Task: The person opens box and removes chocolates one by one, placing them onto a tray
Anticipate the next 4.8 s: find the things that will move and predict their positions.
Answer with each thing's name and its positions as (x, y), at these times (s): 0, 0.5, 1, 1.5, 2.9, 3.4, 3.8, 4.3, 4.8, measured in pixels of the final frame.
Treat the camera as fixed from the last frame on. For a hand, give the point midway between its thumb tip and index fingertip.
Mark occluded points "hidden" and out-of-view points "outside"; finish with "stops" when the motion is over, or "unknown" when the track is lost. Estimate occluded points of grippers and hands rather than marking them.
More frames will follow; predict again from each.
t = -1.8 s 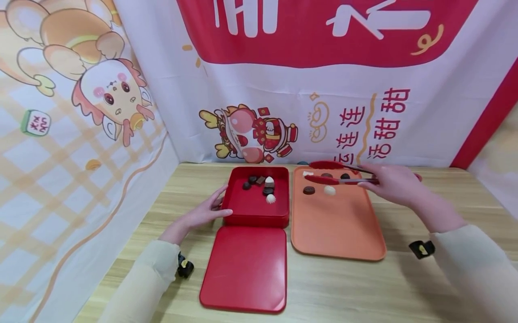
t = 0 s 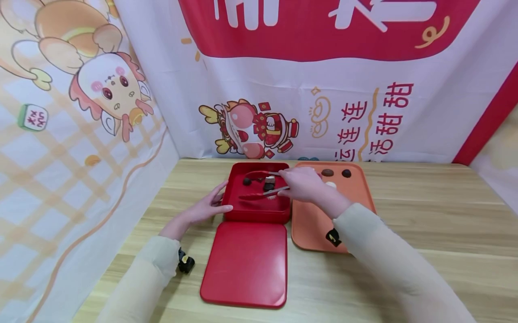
red kitchen tongs: (273, 183) (273, 185) (273, 185) (272, 186) (282, 176) (304, 173) (332, 173) (364, 184) (382, 191)
rounded dark chocolate: (247, 182) (245, 185) (245, 187) (242, 189) (249, 178) (270, 173) (295, 170) (327, 178) (345, 185)
right hand: (275, 186) (274, 189) (274, 188) (272, 189) (288, 178) (315, 176) (342, 177) (374, 190) (393, 198)

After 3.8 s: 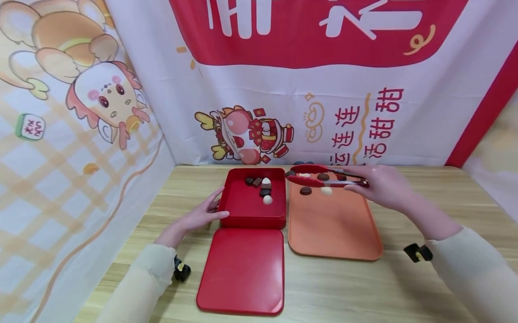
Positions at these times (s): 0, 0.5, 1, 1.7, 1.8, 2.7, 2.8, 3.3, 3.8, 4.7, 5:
red kitchen tongs: (326, 176) (358, 186) (376, 194) (379, 196) (379, 196) (373, 188) (369, 187) (335, 178) (300, 179) (274, 182) (272, 180)
rounded dark chocolate: (290, 174) (321, 181) (340, 188) (345, 191) stops
right hand: (336, 180) (368, 193) (387, 200) (389, 203) (389, 204) (381, 195) (376, 193) (340, 182) (312, 181) (278, 186) (276, 185)

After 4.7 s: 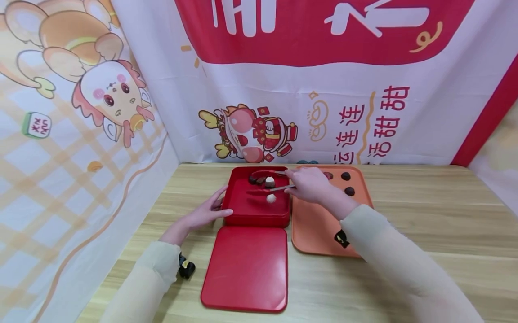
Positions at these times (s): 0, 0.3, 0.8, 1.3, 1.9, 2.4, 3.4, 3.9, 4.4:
red kitchen tongs: (278, 180) (276, 179) (274, 182) (272, 182) (270, 189) (270, 190) (277, 180) (303, 173) (331, 177)
dark faceted chocolate: (253, 179) (253, 179) (250, 183) (248, 183) (242, 192) (241, 193) (246, 183) (269, 171) (295, 173)
right hand: (282, 184) (280, 184) (278, 187) (276, 188) (272, 192) (272, 194) (284, 183) (313, 176) (341, 182)

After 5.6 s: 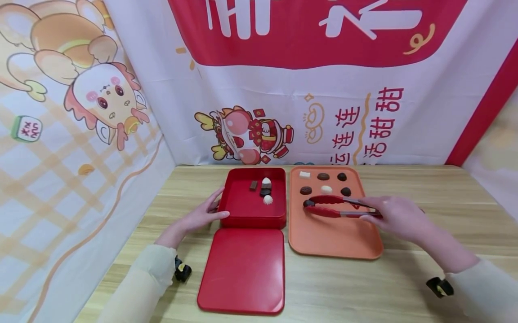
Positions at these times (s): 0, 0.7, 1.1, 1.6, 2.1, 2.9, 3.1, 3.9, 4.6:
red kitchen tongs: (345, 207) (343, 210) (343, 209) (342, 193) (324, 182) (291, 184) (287, 184) (280, 185) (278, 182)
right hand: (354, 212) (352, 214) (353, 213) (351, 198) (333, 189) (295, 187) (293, 187) (285, 191) (282, 188)

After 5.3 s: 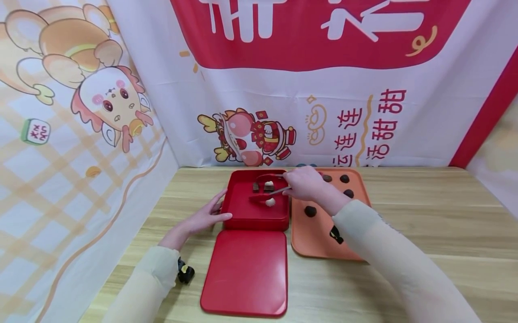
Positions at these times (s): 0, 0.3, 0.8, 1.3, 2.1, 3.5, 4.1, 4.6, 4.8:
red kitchen tongs: (279, 183) (278, 183) (274, 186) (274, 186) (276, 186) (348, 183) (366, 195) (370, 209) (369, 210)
rectangular brown chocolate: (256, 187) (256, 187) (252, 189) (250, 191) (247, 192) (308, 179) (327, 191) (333, 207) (333, 209)
right hand: (282, 190) (281, 191) (278, 192) (278, 192) (279, 189) (357, 186) (379, 200) (381, 215) (380, 216)

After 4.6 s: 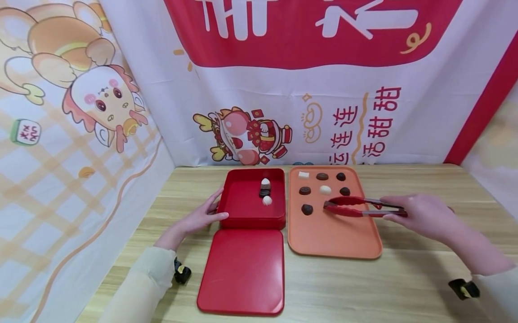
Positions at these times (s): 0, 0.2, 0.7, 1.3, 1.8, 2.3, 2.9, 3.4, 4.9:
red kitchen tongs: (366, 207) (365, 208) (365, 209) (362, 199) (343, 185) (320, 176) (289, 180) (286, 188) (281, 185)
right hand: (377, 212) (376, 214) (375, 215) (371, 205) (353, 189) (328, 179) (294, 184) (293, 193) (285, 182)

